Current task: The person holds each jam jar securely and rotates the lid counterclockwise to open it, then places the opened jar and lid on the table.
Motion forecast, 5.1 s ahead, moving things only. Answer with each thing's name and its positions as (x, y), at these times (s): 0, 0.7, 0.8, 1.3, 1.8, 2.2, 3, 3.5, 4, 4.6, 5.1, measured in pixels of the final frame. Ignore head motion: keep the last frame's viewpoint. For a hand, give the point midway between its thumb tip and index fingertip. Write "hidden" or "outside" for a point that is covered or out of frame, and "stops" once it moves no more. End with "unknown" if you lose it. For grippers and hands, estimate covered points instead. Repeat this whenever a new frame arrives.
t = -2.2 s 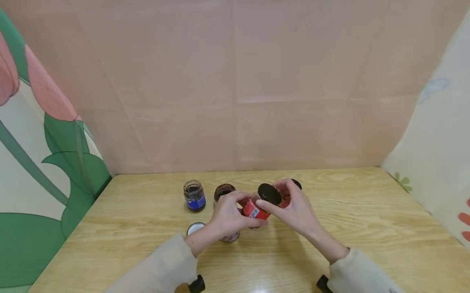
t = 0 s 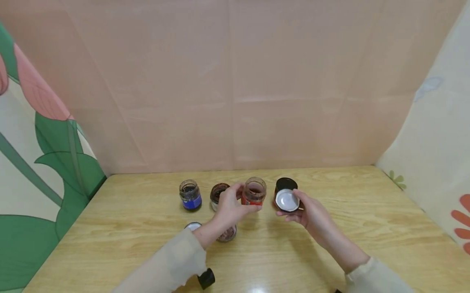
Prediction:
small black lid with white inside: (287, 200) (277, 213) (276, 216) (267, 224) (263, 225) (255, 227) (258, 233) stops
left hand: (266, 198) (266, 193) (267, 193) (268, 196) (264, 194) (260, 190) (258, 183) (269, 179) (288, 180) (295, 189) (296, 200)
right hand: (297, 192) (285, 211) (283, 214) (275, 225) (272, 225) (274, 223) (285, 214) (297, 201) (309, 187) (314, 187) (316, 188)

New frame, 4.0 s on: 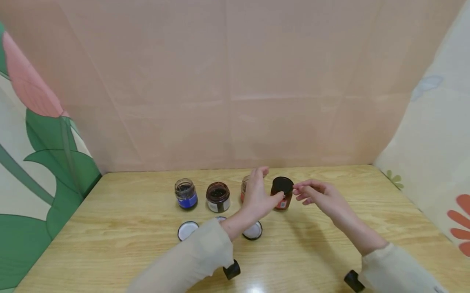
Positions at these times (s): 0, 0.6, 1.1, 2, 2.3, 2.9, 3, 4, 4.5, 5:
wide jam jar with pink-red label: (281, 196) (282, 195) (282, 197) (281, 205) (275, 207) (266, 208) stops
wide black lid with white inside: (283, 184) (282, 184) (283, 187) (287, 193) (283, 196) (277, 196) stops
left hand: (285, 180) (291, 188) (293, 200) (293, 208) (288, 210) (278, 210) stops
right hand: (305, 187) (311, 186) (312, 188) (306, 194) (295, 195) (282, 197) stops

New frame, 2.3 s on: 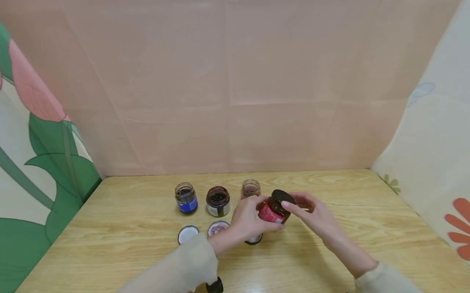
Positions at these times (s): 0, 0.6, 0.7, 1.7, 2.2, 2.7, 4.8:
wide jam jar with pink-red label: (275, 210) (266, 211) (266, 211) (266, 211) (265, 211) (265, 211) hidden
left hand: (287, 213) (278, 213) stops
right hand: (295, 198) (282, 200) stops

